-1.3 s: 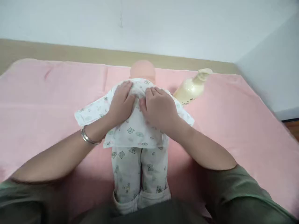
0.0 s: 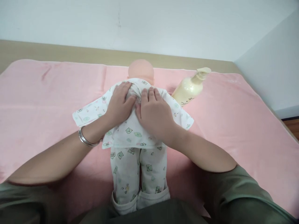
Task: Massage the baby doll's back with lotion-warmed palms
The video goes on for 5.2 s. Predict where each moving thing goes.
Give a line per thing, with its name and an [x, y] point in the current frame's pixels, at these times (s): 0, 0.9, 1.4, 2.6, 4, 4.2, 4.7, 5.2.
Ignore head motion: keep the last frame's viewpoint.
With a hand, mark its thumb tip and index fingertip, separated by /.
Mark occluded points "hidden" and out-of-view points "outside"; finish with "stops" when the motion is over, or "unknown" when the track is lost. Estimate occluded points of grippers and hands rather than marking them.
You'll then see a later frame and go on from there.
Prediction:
right hand: [138, 102]/[145, 88] [140, 97]/[143, 84] [138, 102]/[142, 86] [138, 94]/[142, 80] [139, 98]/[140, 83] [141, 94]/[142, 80] [140, 98]/[144, 87] [141, 95]/[145, 84]

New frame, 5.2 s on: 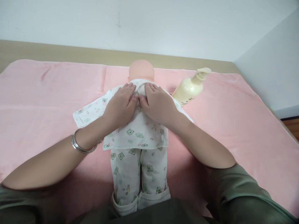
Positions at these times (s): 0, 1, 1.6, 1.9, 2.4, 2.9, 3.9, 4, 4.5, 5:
right hand: [141, 95]/[145, 84] [138, 103]/[136, 87] [136, 102]/[137, 86] [138, 100]/[137, 84] [145, 93]/[133, 81] [140, 98]/[128, 86] [144, 95]/[135, 76] [141, 98]/[134, 81] [135, 100]/[129, 84] [137, 99]/[133, 87]

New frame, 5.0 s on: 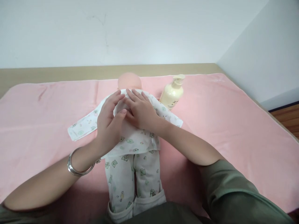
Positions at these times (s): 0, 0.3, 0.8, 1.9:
left hand: [123, 109]/[126, 95] [120, 92]/[133, 82] [144, 68]/[158, 63] [83, 80]/[111, 68]
right hand: [125, 108]/[122, 97] [152, 74]/[140, 66] [160, 64]/[159, 60] [162, 71]/[164, 74]

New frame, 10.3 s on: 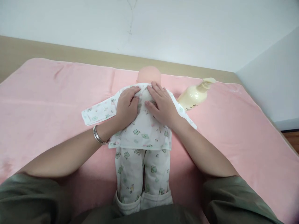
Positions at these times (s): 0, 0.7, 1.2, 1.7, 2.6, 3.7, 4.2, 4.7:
left hand: [136, 96]/[141, 90] [140, 101]/[146, 90] [138, 96]/[141, 87] [135, 97]/[140, 89] [138, 98]/[141, 89] [141, 102]/[144, 88] [145, 105]/[146, 91] [140, 97]/[142, 86]
right hand: [145, 101]/[145, 85] [147, 99]/[147, 85] [143, 107]/[139, 93] [141, 110]/[139, 94] [151, 96]/[148, 84] [148, 102]/[147, 88] [151, 96]/[150, 82] [144, 108]/[142, 92]

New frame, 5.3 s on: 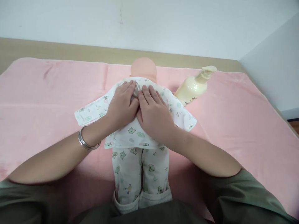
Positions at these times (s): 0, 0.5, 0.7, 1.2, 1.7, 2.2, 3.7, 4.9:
left hand: [135, 97]/[138, 82] [135, 94]/[138, 82] [136, 93]/[138, 81] [134, 93]/[134, 83] [141, 103]/[142, 89] [135, 93]/[135, 83] stops
right hand: [139, 106]/[137, 90] [143, 98]/[138, 83] [144, 98]/[138, 83] [141, 104]/[137, 88] [150, 92]/[148, 77] [142, 100]/[140, 83] [144, 97]/[140, 81] [139, 105]/[142, 88]

